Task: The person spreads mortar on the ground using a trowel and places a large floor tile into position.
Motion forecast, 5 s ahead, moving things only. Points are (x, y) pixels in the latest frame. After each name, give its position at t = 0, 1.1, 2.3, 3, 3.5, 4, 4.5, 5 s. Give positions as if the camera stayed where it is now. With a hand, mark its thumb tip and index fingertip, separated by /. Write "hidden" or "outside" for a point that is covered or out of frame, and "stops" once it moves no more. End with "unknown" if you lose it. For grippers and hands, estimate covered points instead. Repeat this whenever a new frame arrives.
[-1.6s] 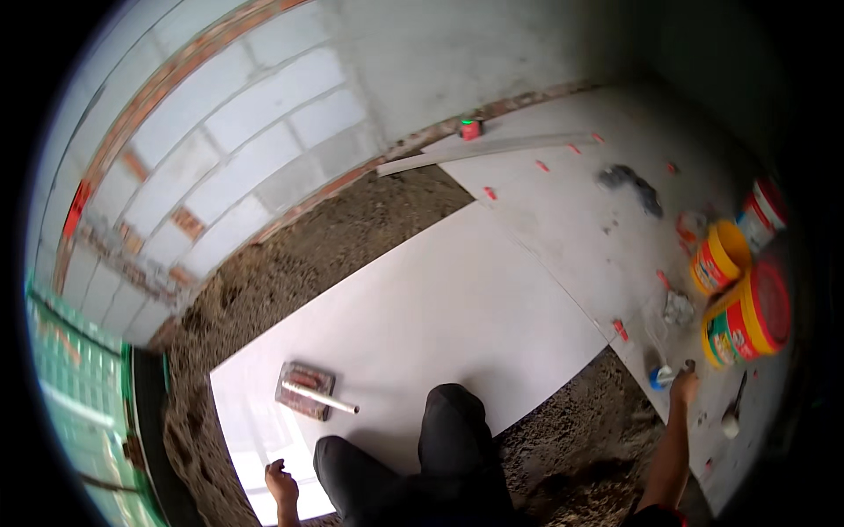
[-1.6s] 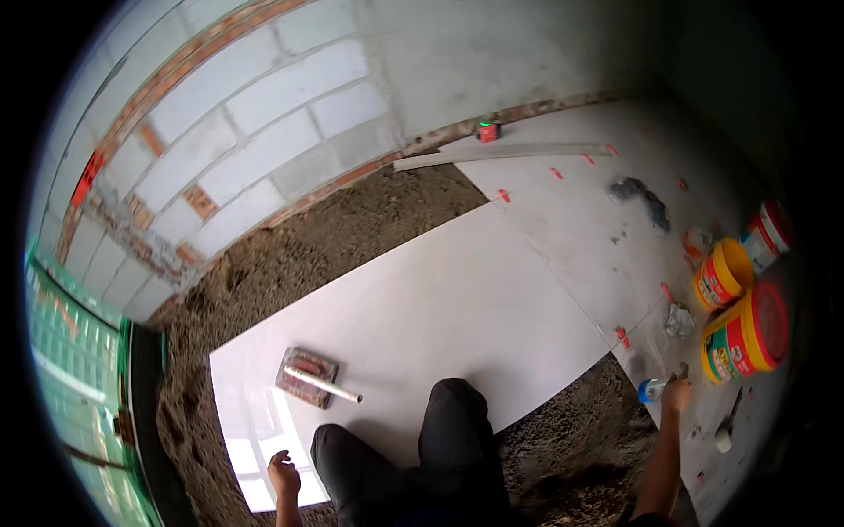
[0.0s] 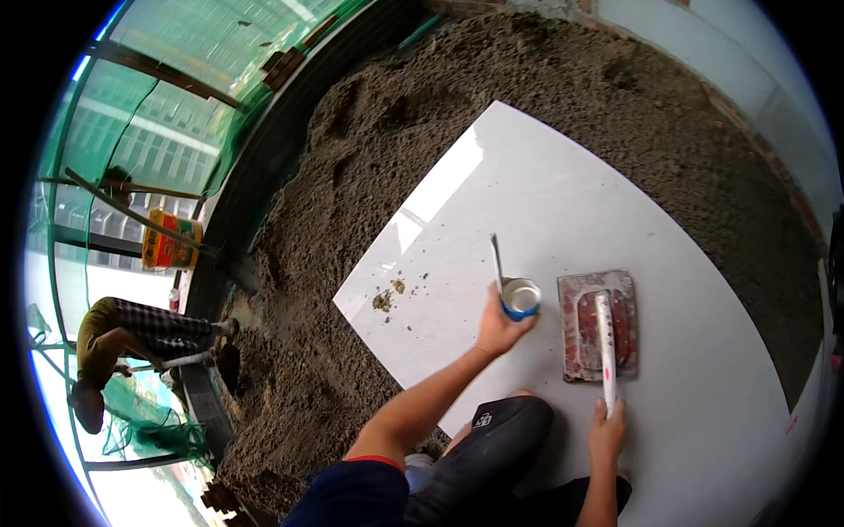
tile beating paddle with white handle: (600, 329) (684, 346) (685, 344) (681, 349) (681, 354) (681, 354) (681, 352) (666, 324)
blue cup with steel ruler: (520, 299) (529, 274) (529, 274) (517, 281) (504, 151) (489, 133) (489, 133) (471, 132)
left hand: (530, 314)/(507, 283) (324, 348)/(323, 348) (462, 345)/(450, 308) (523, 330)/(498, 266) (517, 170)/(490, 145) (551, 185)/(526, 153) (397, 197)/(373, 186) (469, 154)/(468, 136)
right hand: (599, 401)/(621, 397) (675, 407)/(678, 410) (680, 408)/(688, 412) (670, 415)/(678, 420) (663, 427)/(672, 432) (666, 431)/(677, 434) (665, 425)/(675, 427) (650, 396)/(660, 402)

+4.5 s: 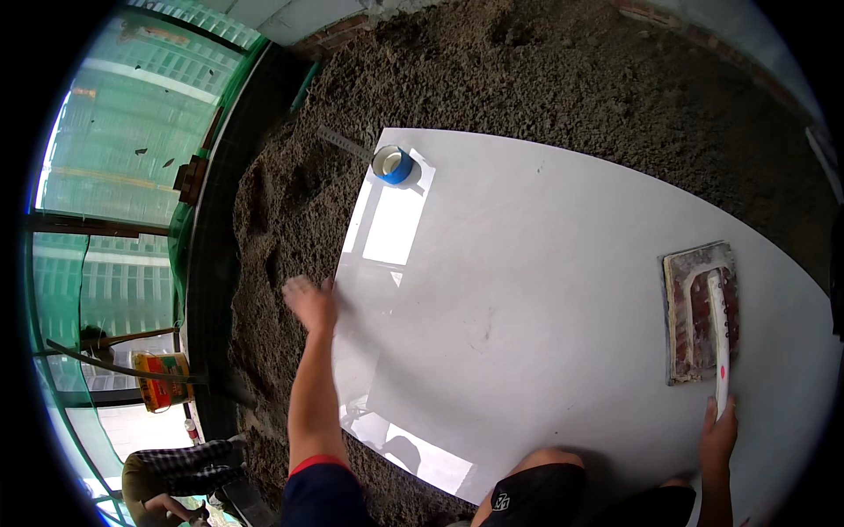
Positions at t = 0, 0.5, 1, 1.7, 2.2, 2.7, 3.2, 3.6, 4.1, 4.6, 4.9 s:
tile beating paddle with white handle: (704, 316) (677, 292) (689, 302) (713, 467) (723, 448) (728, 447) (763, 499) (719, 462) (671, 461) (658, 448) (651, 448)
blue cup with steel ruler: (392, 165) (376, 172) (490, 225) (780, 331) (786, 307) (789, 326) stops
left hand: (330, 274)/(303, 271) (385, 196)/(375, 177) (487, 248)/(480, 222) (754, 365)/(766, 333) (758, 334)/(774, 305) (502, 402)/(454, 386) (465, 448)/(415, 412) (458, 407)/(425, 389) (564, 477)/(568, 453) (552, 463)/(552, 439) (413, 414)/(382, 404)
right hand: (712, 401)/(724, 395) (685, 381)/(699, 379) (683, 377)/(693, 379) (679, 521)/(681, 520) (687, 510)/(687, 514) (702, 506)/(704, 502) unknown

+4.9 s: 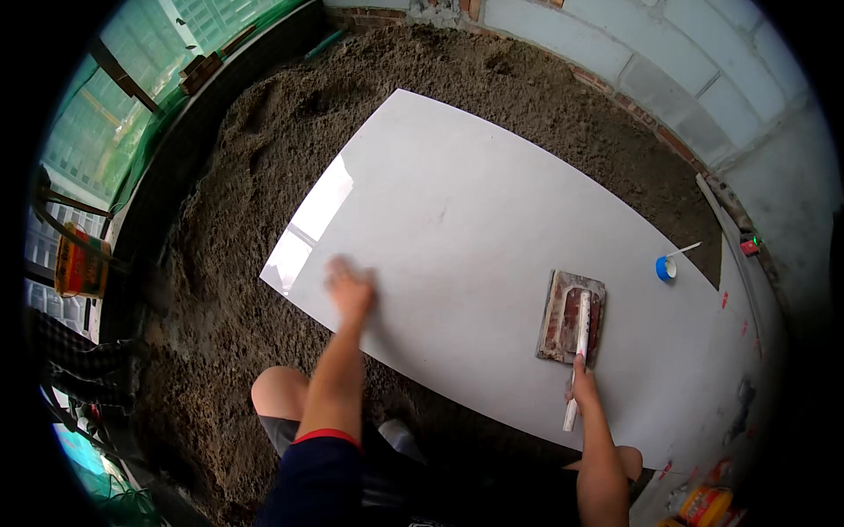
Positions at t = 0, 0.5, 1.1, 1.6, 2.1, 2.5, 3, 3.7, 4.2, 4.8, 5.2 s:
tile beating paddle with white handle: (574, 320) (544, 165) (550, 154) (534, 195) (489, 215) (440, 161) (471, 208) (383, 209) (437, 182) (447, 136) (429, 19)
left hand: (375, 278)/(347, 267) (400, 271)/(370, 258) (408, 263)/(381, 247) (417, 269)/(388, 255) (428, 274)/(398, 261) (428, 264)/(399, 252) (363, 254)/(331, 256) (354, 267)/(327, 270) (359, 239)/(328, 242) (369, 231)/(337, 230) unknown
right hand: (580, 353)/(570, 371) (579, 249)/(580, 268) (603, 221)/(601, 249) (581, 218)/(586, 249) (527, 220)/(540, 249) (484, 191)/(496, 207) (502, 216)/(522, 236) (419, 202)/(441, 220) (457, 185)/(475, 205) (468, 137)/(478, 159) (463, 64)/(469, 92)

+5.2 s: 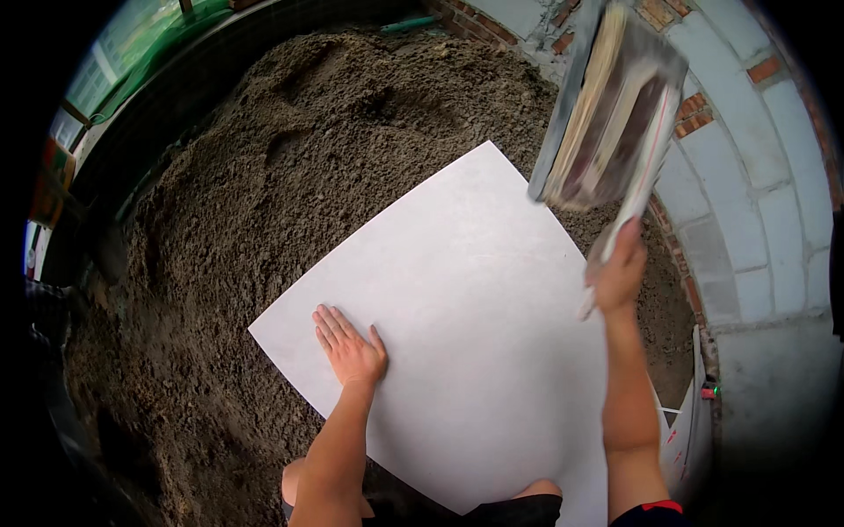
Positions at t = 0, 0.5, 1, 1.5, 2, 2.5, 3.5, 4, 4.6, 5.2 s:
tile beating paddle with white handle: (613, 125) (485, 331) (491, 199) (393, 179) (626, 303) (612, 370) (594, 504) (609, 515) (580, 513) (567, 463)
right hand: (617, 226)/(596, 255) (505, 358)/(504, 377) (515, 351)/(491, 356) (509, 329)/(507, 344) (635, 354)/(618, 368) (621, 392)/(611, 398) outside outside outside (556, 482)/(534, 489)

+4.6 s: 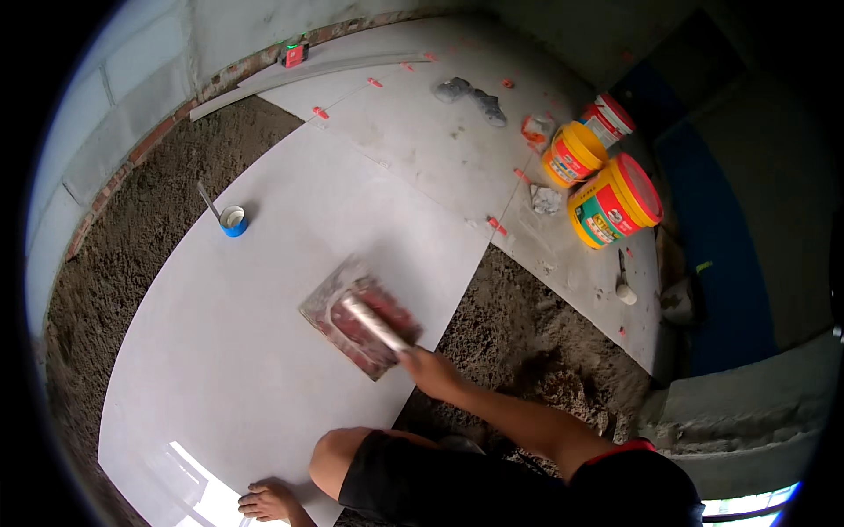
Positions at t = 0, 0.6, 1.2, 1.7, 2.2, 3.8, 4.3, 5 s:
tile beating paddle with white handle: (361, 318) (294, 344) (120, 244) (130, 375) (160, 421) (156, 402) (164, 460) outside
left hand: (246, 489)/(236, 506) (249, 487)/(240, 502) (263, 509)/outside (258, 505)/outside (261, 504)/(256, 524) (246, 496)/(239, 516) outside outside
right hand: (396, 349)/(406, 360) (317, 360)/(341, 370) (227, 312)/(256, 337) (181, 366)/(218, 378) (172, 393)/(208, 402) (167, 399)/(195, 393) (159, 446)/(191, 440) outside/(213, 524)

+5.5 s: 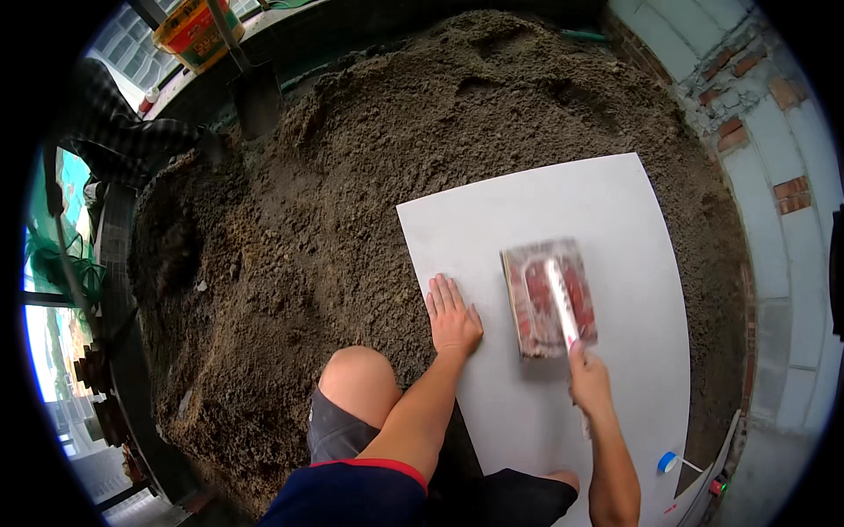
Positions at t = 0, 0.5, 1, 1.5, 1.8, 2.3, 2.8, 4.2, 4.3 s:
tile beating paddle with white handle: (551, 300) (533, 269) (526, 257) (632, 254) (747, 328) (759, 235) (711, 167) (576, 292) (574, 286)
left hand: (471, 307)/(446, 281) (482, 306)/(459, 280) (474, 309)/(450, 284) (498, 269)/(467, 246) (501, 248)/(468, 228) (492, 246)/(462, 226) (491, 251)/(464, 227) (478, 274)/(465, 240) (467, 279)/(453, 245)
right hand: (579, 346)/(572, 371) (559, 291)/(562, 319) (563, 298)/(565, 315) (663, 304)/(641, 326) (703, 380)/(690, 378) (744, 309)/(724, 318) (724, 230)/(707, 247) (591, 321)/(578, 346) (597, 316)/(582, 341)

